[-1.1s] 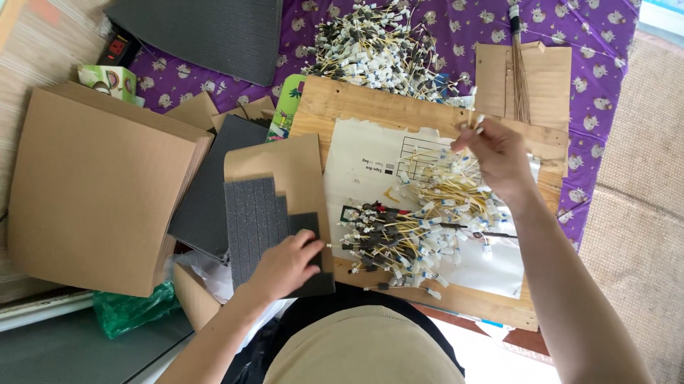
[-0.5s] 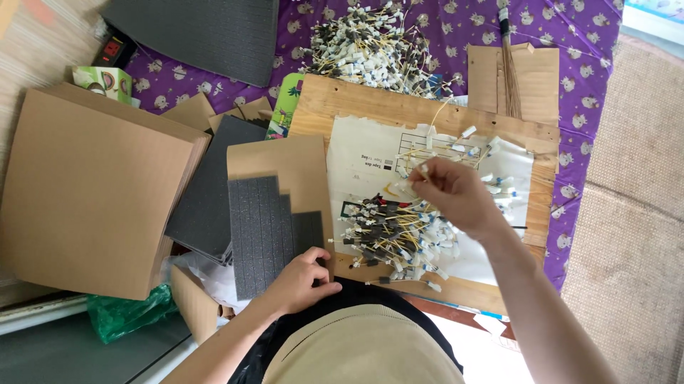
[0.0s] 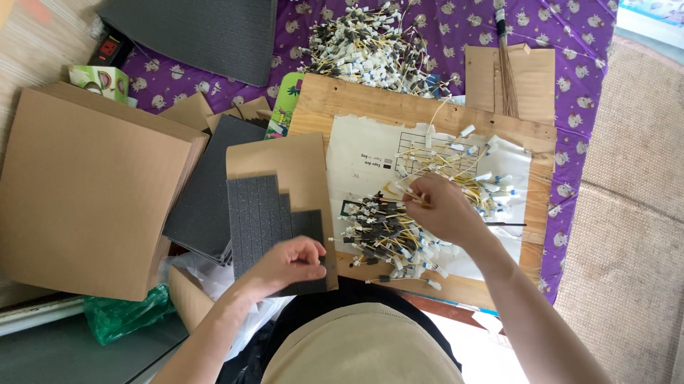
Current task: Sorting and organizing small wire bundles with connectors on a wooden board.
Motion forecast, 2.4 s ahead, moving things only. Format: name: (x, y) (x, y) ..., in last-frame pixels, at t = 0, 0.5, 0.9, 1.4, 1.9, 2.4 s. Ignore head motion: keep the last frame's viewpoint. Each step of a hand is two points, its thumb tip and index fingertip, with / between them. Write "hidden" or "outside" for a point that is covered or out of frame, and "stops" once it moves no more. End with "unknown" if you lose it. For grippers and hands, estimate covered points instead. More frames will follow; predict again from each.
yellow wire bundle with white connectors: (413, 195) (403, 200) (409, 203) (410, 204) (426, 194) (433, 193)
small gray foam piece: (353, 243) (388, 211) (391, 211) (391, 212) (395, 208) (408, 182)
left hand: (324, 272)/(314, 267) (384, 216)/(379, 211) (392, 210)/(384, 210) (399, 201)/(384, 212) (400, 211)/(396, 225) (381, 176)/(408, 185)
right hand: (404, 206)/(410, 202) (406, 208)/(401, 203) (409, 211)/(400, 203) (414, 212)/(406, 199) (419, 201)/(421, 186) (421, 198)/(439, 214)

